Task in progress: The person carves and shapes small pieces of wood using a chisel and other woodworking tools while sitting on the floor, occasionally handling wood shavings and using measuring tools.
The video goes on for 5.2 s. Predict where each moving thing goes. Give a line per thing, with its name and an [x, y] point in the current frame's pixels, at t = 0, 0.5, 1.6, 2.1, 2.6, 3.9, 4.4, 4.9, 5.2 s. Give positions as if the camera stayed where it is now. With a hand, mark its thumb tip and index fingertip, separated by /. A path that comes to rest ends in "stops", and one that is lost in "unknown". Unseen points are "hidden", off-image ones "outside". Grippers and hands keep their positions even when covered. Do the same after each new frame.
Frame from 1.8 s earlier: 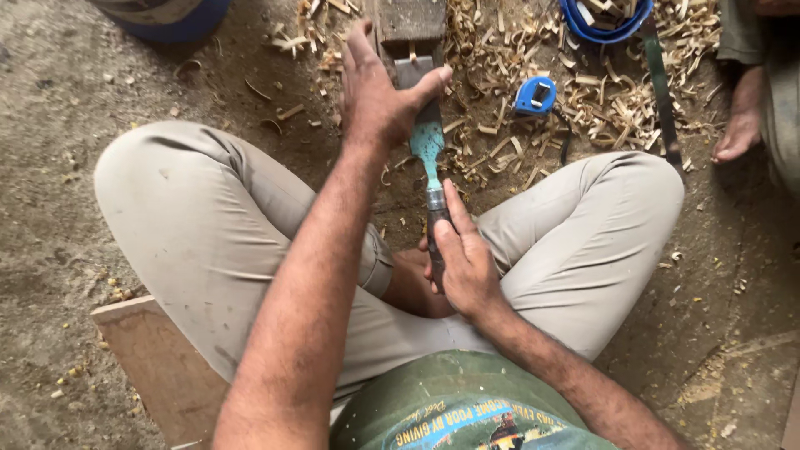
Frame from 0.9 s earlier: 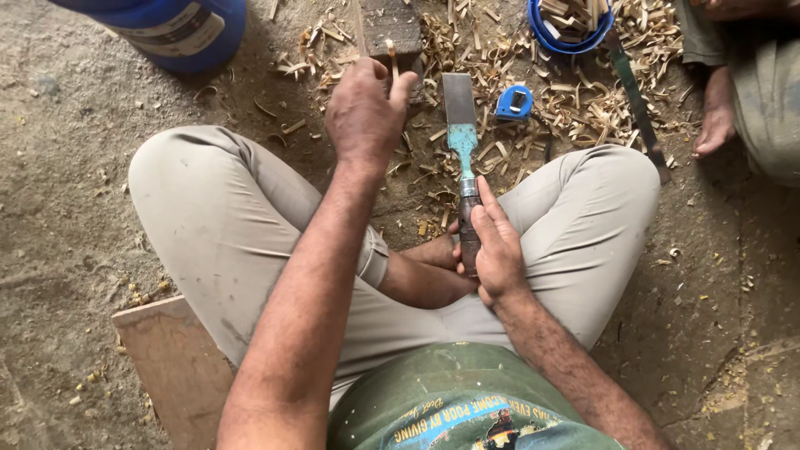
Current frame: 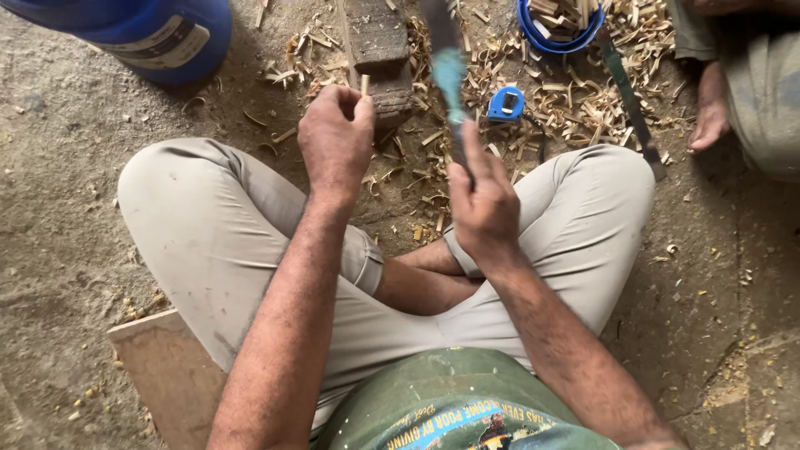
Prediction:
chisel with teal blade and brown handle: [452, 98] [492, 122] [469, 164] [460, 165] [413, 168] [466, 151] stops
small wooden peg: [365, 85] [380, 77] hidden [378, 65] [386, 69] hidden [369, 74] [374, 75] [377, 75]
left hand: [366, 97]/[359, 102] [388, 91]/[377, 96] [378, 81]/[378, 74] [383, 74]/[373, 81] [412, 98]/[349, 74] [373, 86]/[381, 73] [372, 92]/[372, 90] [344, 95]/[333, 95] [380, 87]/[377, 91]
right hand: [454, 164]/[471, 118] [489, 188]/[504, 148] [479, 215]/[481, 186] [473, 218]/[475, 186] [433, 223]/[433, 190] [486, 198]/[476, 173] stops

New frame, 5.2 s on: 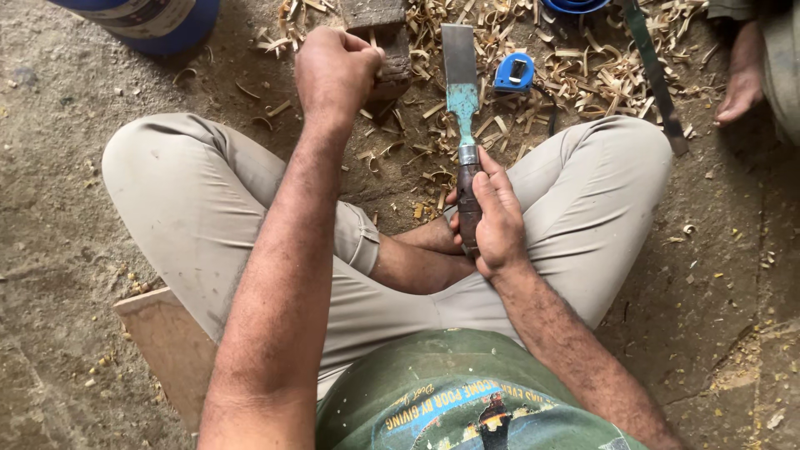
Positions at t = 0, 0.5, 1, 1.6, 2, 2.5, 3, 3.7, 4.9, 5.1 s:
chisel with teal blade and brown handle: [465, 125] [419, 171] [418, 166] [410, 153] [405, 119] [455, 143] [417, 155] [411, 121] [460, 133] [459, 131]
left hand: [376, 55]/[372, 59] [415, 87]/[346, 60] [421, 87]/[349, 61] [418, 70]/[337, 34] [415, 42]/[359, 19] [359, 39]/[319, 35] [421, 83]/[341, 55] [421, 43]/[340, 10] [378, 65]/[374, 70] [384, 65]/[375, 70]
right hand: [484, 174]/[475, 148] [447, 225]/[443, 190] [443, 218]/[439, 186] [431, 202]/[429, 174] [417, 176]/[417, 147] [471, 203]/[472, 168] [434, 210]/[436, 177] [420, 172]/[426, 142] [474, 182]/[469, 158] [473, 181]/[469, 157]

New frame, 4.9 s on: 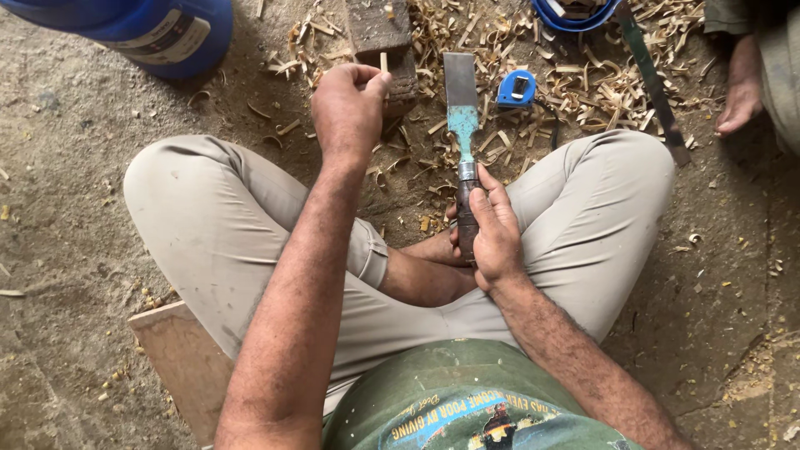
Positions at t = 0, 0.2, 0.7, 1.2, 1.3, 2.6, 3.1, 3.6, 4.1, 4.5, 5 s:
chisel with teal blade and brown handle: [465, 143] [464, 140] [439, 173] [420, 163] [418, 152] [419, 158] [413, 137] [456, 148] [463, 141] [413, 177] [406, 155]
left hand: [383, 77]/[380, 82] [389, 77]/[381, 82] [389, 68]/[343, 61] [424, 79]/[338, 47] [421, 71]/[339, 44] [422, 79]/[333, 49] [404, 53]/[327, 29] [394, 70]/[380, 72] [393, 74]/[377, 78] [400, 81]/[344, 64] [409, 72]/[327, 44]
right hand: [479, 191]/[474, 167] [479, 189]/[475, 165] [462, 230]/[459, 195] [441, 212]/[442, 182] [440, 205]/[440, 176] [442, 207]/[439, 180] [445, 184]/[438, 159] [479, 193]/[471, 169] [482, 191]/[475, 166] [443, 229]/[437, 197] [430, 202]/[427, 176]

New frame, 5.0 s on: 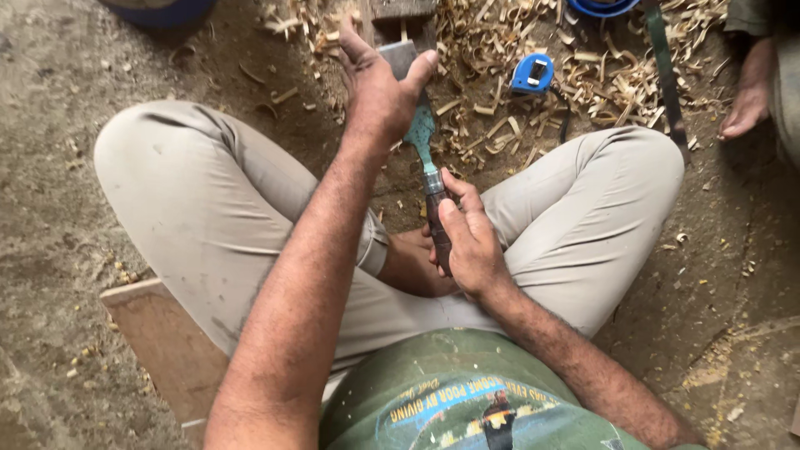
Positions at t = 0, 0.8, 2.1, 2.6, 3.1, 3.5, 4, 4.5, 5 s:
chisel with teal blade and brown handle: [424, 153] [495, 137] [491, 131] [499, 129] [500, 129] [513, 137] [503, 128] [655, 141] [700, 139]
small wooden peg: [404, 34] [404, 34] [370, 69] [390, 67] [391, 70] hidden hidden hidden hidden
left hand: [434, 60]/[343, 20] [373, 24]/[358, 2] [374, 77]/[361, 50] [390, 81]/[380, 86] [393, 91]/[387, 93] [313, 2]/[318, 11] outside [540, 88]/[539, 84] outside
right hand: [448, 206]/[444, 176] [508, 199]/[500, 166] [489, 195]/[509, 160] [495, 186]/[505, 157] [495, 184]/[505, 156] [509, 190]/[518, 162] [498, 183]/[508, 158] [626, 217]/[657, 184] [664, 208]/[683, 181]

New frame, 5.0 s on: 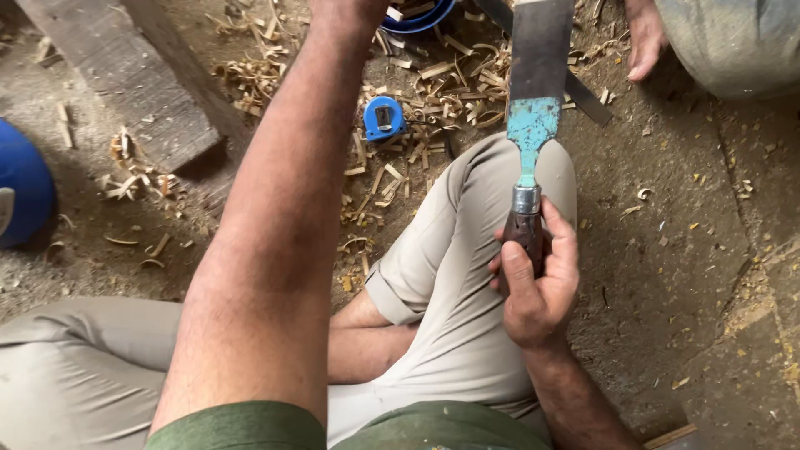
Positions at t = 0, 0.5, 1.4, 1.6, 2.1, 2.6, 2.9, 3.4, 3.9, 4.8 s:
chisel with teal blade and brown handle: [529, 155] [517, 160] [394, 206] [338, 237] [330, 250] [334, 242] [340, 239] [336, 243] [324, 255] [331, 252]
small wooden peg: hidden [279, 38] [232, 164] [221, 161] [224, 166] [224, 166] [221, 156] [234, 203] [228, 214] [225, 214]
left hand: outside/[353, 8] [291, 46]/[282, 55] [240, 173]/[244, 183] [228, 169]/[233, 185] [264, 200]/[272, 201] [250, 174]/[248, 190] [239, 164]/[226, 161] [245, 211]/[240, 200] [245, 216]/[233, 220] [237, 207]/[224, 209]
right hand: [514, 247]/[538, 200] [503, 246]/[527, 203] [406, 282]/[422, 228] [366, 301]/[373, 253] [362, 307]/[364, 264] [363, 303]/[366, 257] [368, 300]/[373, 253] [367, 303]/[369, 257] [361, 311]/[360, 264] [365, 307]/[367, 262]

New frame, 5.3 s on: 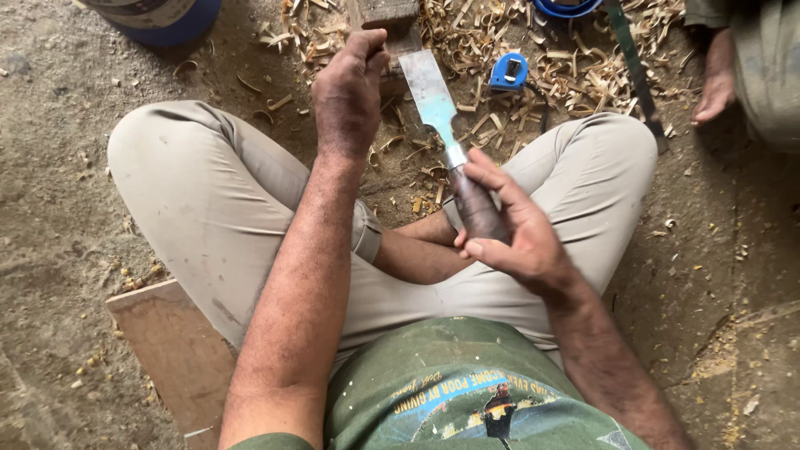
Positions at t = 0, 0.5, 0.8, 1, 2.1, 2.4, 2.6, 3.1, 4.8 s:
chisel with teal blade and brown handle: [448, 135] [445, 87] [441, 52] [441, 45] [431, 34] [431, 33] [430, 34] [416, 35] [418, 33]
left hand: [383, 51]/[379, 38] [392, 52]/[389, 47] [391, 53]/[391, 51] [388, 50]/[387, 42] [401, 42]/[404, 41] [403, 42]/[405, 41] [404, 43]/[405, 42] [408, 51]/[405, 45] [402, 49]/[399, 44]
right hand: [473, 247]/[466, 172] [475, 165]/[494, 90] [474, 100]/[498, 30] [465, 79]/[484, 41] outside/[542, 33] outside/[544, 35] outside/[539, 37] outside/[519, 24] [456, 3]/[498, 9]

